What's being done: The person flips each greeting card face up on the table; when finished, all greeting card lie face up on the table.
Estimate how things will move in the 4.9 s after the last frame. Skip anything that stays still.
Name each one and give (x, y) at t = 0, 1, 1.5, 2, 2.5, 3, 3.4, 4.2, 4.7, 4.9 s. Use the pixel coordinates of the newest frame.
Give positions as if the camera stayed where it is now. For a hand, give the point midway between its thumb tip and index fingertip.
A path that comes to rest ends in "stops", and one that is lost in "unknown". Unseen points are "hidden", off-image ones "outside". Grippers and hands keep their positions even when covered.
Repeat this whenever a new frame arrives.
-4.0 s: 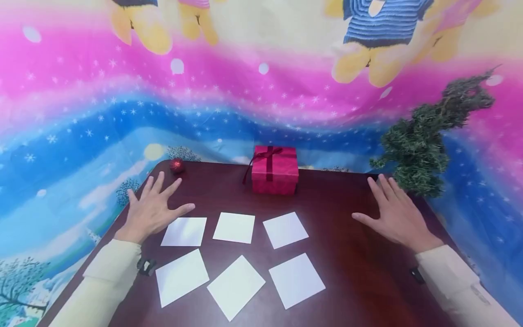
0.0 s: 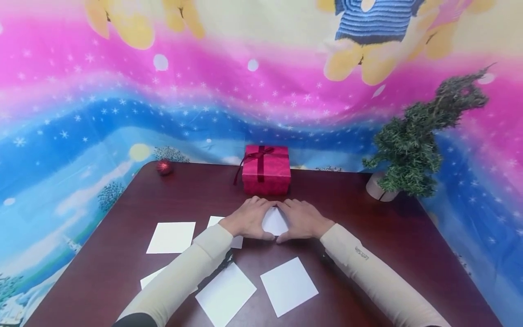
white Happy Birthday card: (276, 222) (286, 211) (287, 212) (284, 217) (285, 220) (290, 221) (299, 222) (333, 225) stops
left hand: (279, 219) (283, 213) (285, 216) (280, 220) (286, 221) (291, 224) (301, 225) (333, 227) stops
right hand: (279, 221) (286, 214) (286, 216) (298, 199) (289, 217) (294, 219) (303, 221) (337, 223) stops

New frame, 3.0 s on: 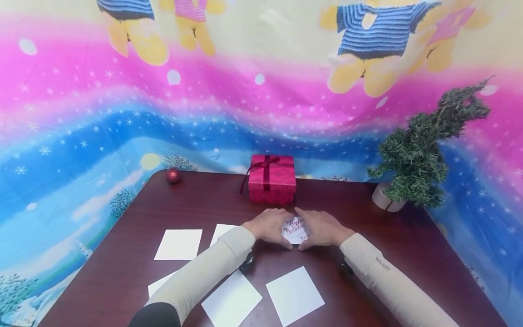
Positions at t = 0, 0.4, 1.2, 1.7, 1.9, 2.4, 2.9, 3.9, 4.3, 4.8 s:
white Happy Birthday card: (295, 230) (305, 231) (338, 233) (339, 234) (340, 234) (340, 233) (348, 233) stops
white card with cake picture: (295, 295) (295, 295) (295, 295) (295, 295) (295, 295) (295, 295) (295, 295) (296, 291) (291, 267) (286, 249)
left hand: (296, 233) (306, 234) (339, 236) (340, 237) (340, 237) (340, 237) (306, 239) (296, 273) (293, 256) (289, 244)
right hand: (299, 228) (309, 230) (343, 233) (344, 234) (345, 235) (341, 231) (319, 243) (305, 265) (300, 254) (296, 247)

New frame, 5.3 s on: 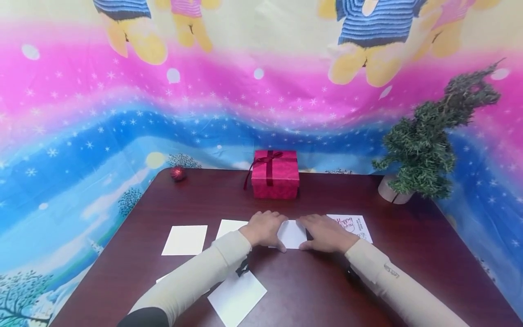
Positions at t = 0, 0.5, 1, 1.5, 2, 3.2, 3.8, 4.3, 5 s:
white card with cake picture: (292, 234) (293, 234) (294, 230) (294, 223) (292, 220) (288, 225) (296, 227) (297, 229) (315, 237)
left hand: (289, 236) (291, 236) (294, 230) (285, 221) (294, 222) (291, 226) (296, 229) (290, 232) (313, 241)
right hand: (299, 232) (301, 234) (295, 233) (301, 225) (295, 225) (300, 221) (297, 225) (302, 227) (316, 238)

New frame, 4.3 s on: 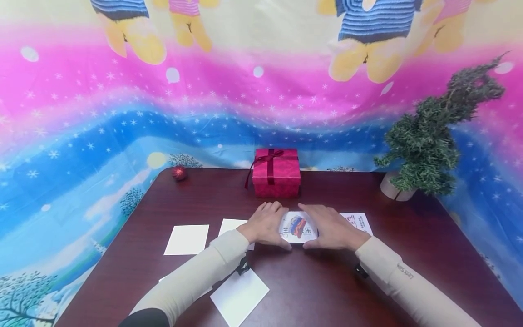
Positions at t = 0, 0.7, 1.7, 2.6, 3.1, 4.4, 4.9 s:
white card with cake picture: (298, 227) (318, 235) (360, 264) (367, 274) (372, 276) stops
left hand: (292, 231) (315, 239) (347, 269) (353, 274) (320, 242) (240, 228) (235, 231)
right hand: (304, 226) (318, 236) (360, 266) (366, 270) (327, 231) (252, 226) (247, 232)

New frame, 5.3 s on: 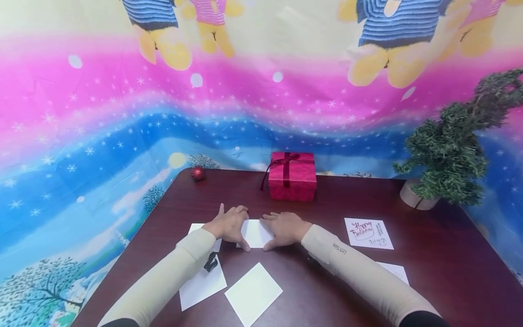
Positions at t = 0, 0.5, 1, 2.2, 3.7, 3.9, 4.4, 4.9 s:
white Happy Birthday card: (256, 233) (257, 234) (267, 228) (276, 212) (296, 228) (303, 230) (312, 229) (312, 229)
left hand: (252, 234) (253, 234) (267, 229) (282, 222) (291, 230) (298, 232) (307, 232) (308, 232)
right hand: (264, 234) (265, 234) (272, 232) (276, 218) (303, 226) (311, 228) (318, 231) (319, 232)

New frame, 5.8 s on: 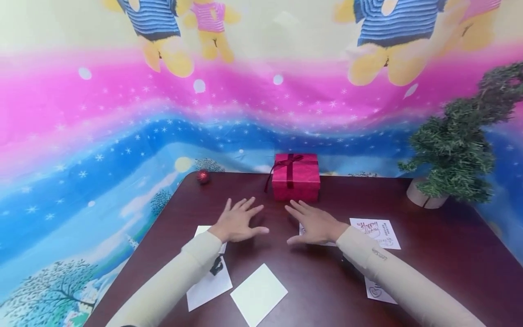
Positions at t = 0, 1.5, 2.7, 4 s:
white greeting card: (206, 235) (210, 240) (210, 238) (236, 226)
left hand: (267, 218) (204, 229) (208, 240) (239, 226)

